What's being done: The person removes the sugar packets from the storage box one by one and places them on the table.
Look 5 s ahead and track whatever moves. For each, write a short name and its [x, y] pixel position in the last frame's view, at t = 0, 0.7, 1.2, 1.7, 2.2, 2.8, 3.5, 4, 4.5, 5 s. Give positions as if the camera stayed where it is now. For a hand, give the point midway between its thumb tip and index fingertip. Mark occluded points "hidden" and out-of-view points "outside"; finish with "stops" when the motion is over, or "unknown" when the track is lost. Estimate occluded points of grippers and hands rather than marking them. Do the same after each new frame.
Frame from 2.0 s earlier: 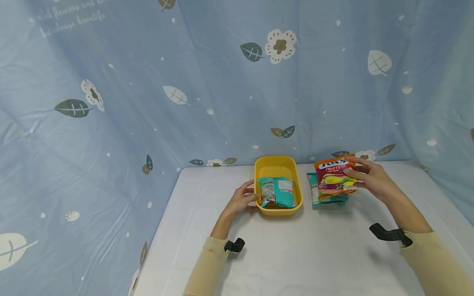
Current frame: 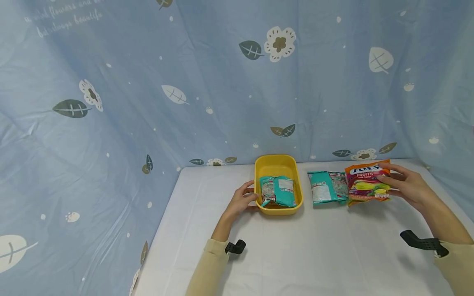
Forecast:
right hand: [380, 169] [379, 172] [379, 173] [379, 181] [378, 183] [376, 182] [375, 183] [375, 186] [376, 189] [376, 191]

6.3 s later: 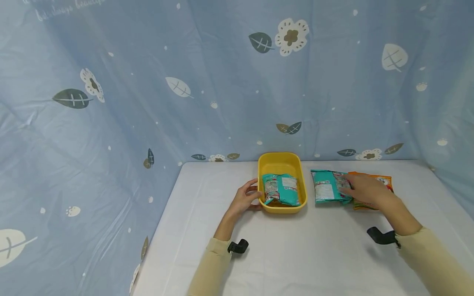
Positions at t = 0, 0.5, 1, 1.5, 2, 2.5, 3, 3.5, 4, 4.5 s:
right hand: [341, 185] [321, 187] [307, 186] [292, 187] [283, 188] [281, 184] stops

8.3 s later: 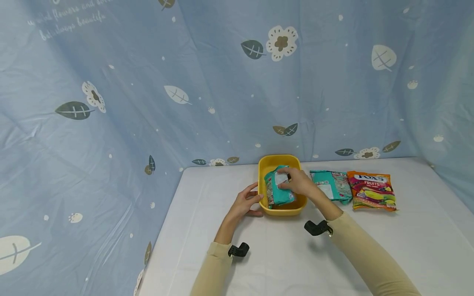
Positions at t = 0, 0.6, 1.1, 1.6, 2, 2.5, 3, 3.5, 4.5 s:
teal candy packet: [280, 186] [282, 184] [282, 182] [285, 181] [288, 180] [289, 179] [296, 182] [303, 184] [314, 196]
right hand: [277, 180] [279, 177] [280, 173] [284, 173] [287, 172] [290, 172] [298, 173] [305, 175] [321, 185]

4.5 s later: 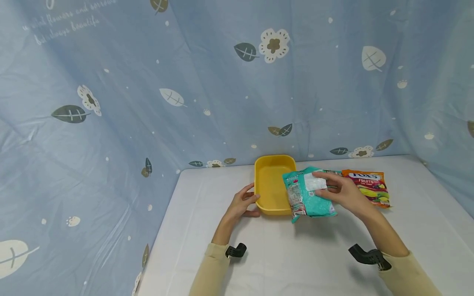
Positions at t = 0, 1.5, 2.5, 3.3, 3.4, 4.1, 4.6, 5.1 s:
teal candy packet: [309, 194] [333, 216] [331, 224] stops
right hand: [315, 184] [344, 207] [342, 215] [342, 215] stops

